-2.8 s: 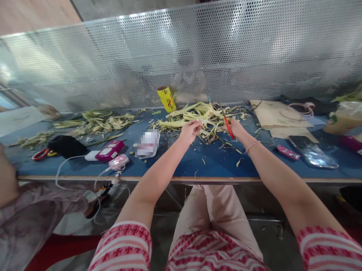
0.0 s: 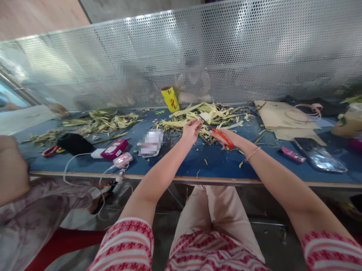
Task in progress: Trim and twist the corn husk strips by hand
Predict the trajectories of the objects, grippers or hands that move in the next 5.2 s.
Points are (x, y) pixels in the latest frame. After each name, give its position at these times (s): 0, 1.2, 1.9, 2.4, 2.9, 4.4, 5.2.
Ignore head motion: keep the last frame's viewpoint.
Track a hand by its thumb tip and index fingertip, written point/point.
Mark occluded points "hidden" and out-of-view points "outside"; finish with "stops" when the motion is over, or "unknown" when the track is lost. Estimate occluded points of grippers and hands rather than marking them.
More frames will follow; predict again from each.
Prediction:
red and yellow handled scissors: (218, 134) (219, 134) (220, 134) (220, 133) hidden (243, 117) (254, 134)
pale corn husk strip: (203, 120) (203, 122) (204, 122) (204, 123) (203, 121) (203, 122) (210, 127)
left hand: (202, 119)/(196, 120) (204, 121)/(196, 121) (205, 122)/(198, 121) (205, 121)/(198, 121) (205, 120)/(199, 119) (206, 121)/(203, 119) (214, 128)/(209, 126)

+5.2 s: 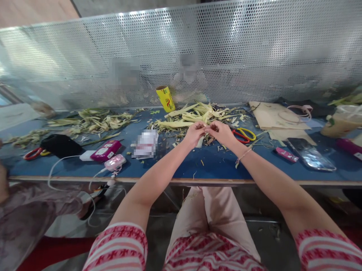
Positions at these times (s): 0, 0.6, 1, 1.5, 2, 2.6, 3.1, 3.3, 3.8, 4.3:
pale corn husk strip: (206, 127) (210, 127) (221, 120) (219, 121) (217, 122) (217, 121) (215, 121) (216, 121) (215, 120) (212, 123)
left hand: (210, 128)/(205, 127) (210, 126)/(207, 127) (213, 139)/(209, 139) (205, 136)/(211, 130) (206, 139)/(211, 137) (210, 131)/(205, 127) (213, 131)/(211, 130) (210, 132)/(212, 131) (209, 129)/(212, 129) (211, 124)/(213, 126)
right hand: (204, 130)/(206, 128) (208, 126)/(211, 127) (221, 119)/(223, 120) (219, 122)/(220, 123) (216, 123)/(219, 124) (216, 119)/(218, 121) (215, 121)/(216, 122) (216, 119)/(217, 121) (215, 120)/(217, 121) (213, 122)/(215, 122)

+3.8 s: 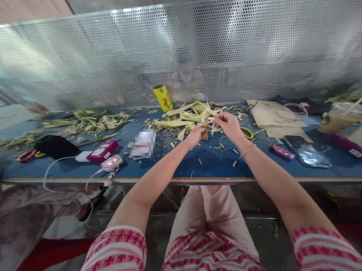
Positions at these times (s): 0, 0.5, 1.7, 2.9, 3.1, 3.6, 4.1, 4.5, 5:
pale corn husk strip: (213, 119) (209, 122) (208, 123) (209, 122) (209, 122) (209, 123) (209, 124) (209, 125) (212, 129)
right hand: (213, 119)/(214, 120) (211, 121)/(212, 121) (206, 122)/(209, 125) (204, 124)/(208, 124) (206, 123)/(208, 124) (206, 124)/(209, 126) (210, 124)/(210, 125) (209, 125)/(209, 126) (211, 127)/(211, 128)

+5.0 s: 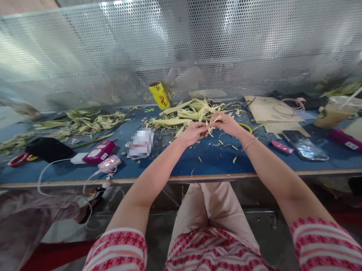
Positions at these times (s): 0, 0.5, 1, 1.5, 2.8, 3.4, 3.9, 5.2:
pale corn husk strip: (210, 126) (212, 129) (209, 123) (209, 124) (203, 131) (194, 122) (189, 122) (204, 125)
left hand: (212, 126)/(208, 130) (215, 129)/(209, 132) (208, 127)/(209, 127) (209, 127)/(209, 127) (206, 129)/(204, 130) (199, 119)/(195, 121) (188, 115)/(186, 115) (204, 125)/(200, 130)
right hand: (210, 125)/(210, 126) (211, 128)/(212, 126) (206, 116)/(213, 129) (207, 122)/(213, 127) (212, 127)/(203, 128) (220, 123)/(217, 125) (221, 125)/(218, 125) (208, 123)/(204, 127)

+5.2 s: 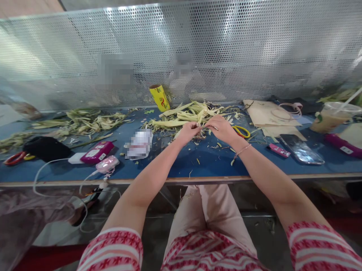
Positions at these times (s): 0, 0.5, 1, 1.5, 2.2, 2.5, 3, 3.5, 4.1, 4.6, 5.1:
left hand: (203, 128)/(198, 132) (207, 134)/(207, 134) (203, 126)/(202, 128) (202, 127)/(200, 128) (202, 127)/(202, 127) (202, 125)/(202, 126) (203, 126)/(202, 128) (202, 127)/(202, 128) (204, 124)/(200, 129) (204, 124)/(202, 128) (203, 125)/(205, 123)
right hand: (207, 126)/(203, 129) (208, 127)/(209, 126) (206, 128)/(206, 129) (205, 127)/(202, 127) (201, 127)/(207, 125) (202, 126)/(206, 127) (202, 127)/(207, 127) (202, 125)/(206, 128) (206, 126)/(207, 128) (209, 123)/(210, 122) (206, 126)/(206, 126)

